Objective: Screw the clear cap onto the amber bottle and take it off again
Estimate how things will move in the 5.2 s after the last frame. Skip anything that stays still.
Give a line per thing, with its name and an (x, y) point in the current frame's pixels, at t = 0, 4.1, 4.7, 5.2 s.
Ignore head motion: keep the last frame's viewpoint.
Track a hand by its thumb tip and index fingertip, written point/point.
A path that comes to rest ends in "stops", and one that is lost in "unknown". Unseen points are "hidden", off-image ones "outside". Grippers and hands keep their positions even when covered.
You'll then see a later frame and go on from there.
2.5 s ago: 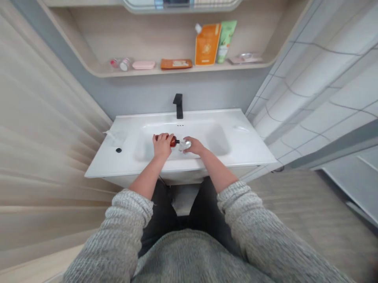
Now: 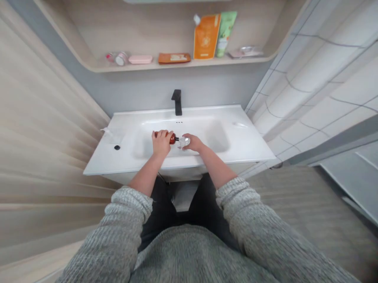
amber bottle with white label: (168, 137) (105, 154) stops
clear plastic bottle: (185, 141) (244, 143) stops
white pump cap with tube: (239, 123) hidden (191, 157) (177, 164)
left hand: (168, 141)/(174, 133) (169, 155)/(170, 154) (180, 159)/(180, 155) (175, 159)/(175, 160)

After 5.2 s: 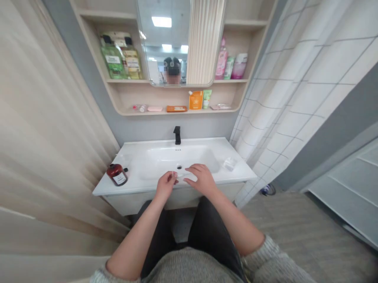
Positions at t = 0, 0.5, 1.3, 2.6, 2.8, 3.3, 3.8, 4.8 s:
clear plastic bottle: (229, 164) (229, 164) (216, 162) (180, 165) stops
white pump cap with tube: (180, 176) (166, 175) (167, 170) (178, 162) (179, 161) (179, 162) (179, 164) hidden
left hand: (178, 175)/(177, 177) (165, 172)/(165, 176) (167, 165)/(165, 169) (176, 166)/(181, 163) (178, 164)/(179, 160) (181, 161)/(177, 163) (177, 168)/(181, 166) (180, 164)/(178, 164)
right hand: (185, 179)/(185, 171) (229, 169)/(248, 159) (210, 167)/(216, 159) (175, 173)/(179, 163) stops

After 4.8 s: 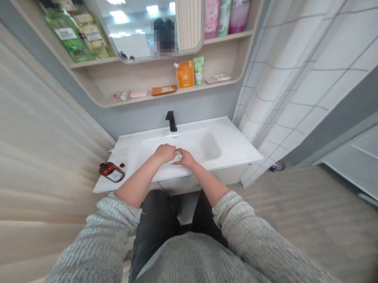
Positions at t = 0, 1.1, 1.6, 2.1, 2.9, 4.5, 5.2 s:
clear plastic bottle: (177, 157) (176, 157) (179, 153) (231, 139) stops
white pump cap with tube: hidden (173, 154) (179, 151) (234, 133) stops
clear bottle with white pump: (118, 154) (118, 154) (118, 154) (118, 154) (118, 154) hidden (164, 157)
left hand: (176, 154)/(175, 153) (173, 156)/(173, 152) (163, 164)/(159, 160) (161, 165)/(161, 166) (160, 167)/(160, 168) (122, 144)/(119, 146) (164, 159)/(167, 155)
right hand: (172, 165)/(174, 152) (172, 165)/(174, 153) (175, 159)/(181, 150) (223, 139)/(235, 136) (227, 140)/(239, 134) (188, 161)/(188, 160) (189, 159)/(189, 159)

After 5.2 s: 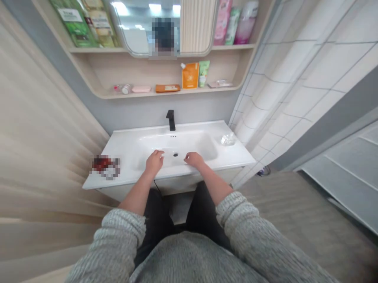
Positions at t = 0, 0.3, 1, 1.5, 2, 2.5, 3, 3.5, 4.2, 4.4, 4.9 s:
clear bottle with white pump: (162, 156) (171, 158) stops
right hand: (187, 159)/(187, 159) (176, 161)/(173, 152) (174, 164)/(173, 152) stops

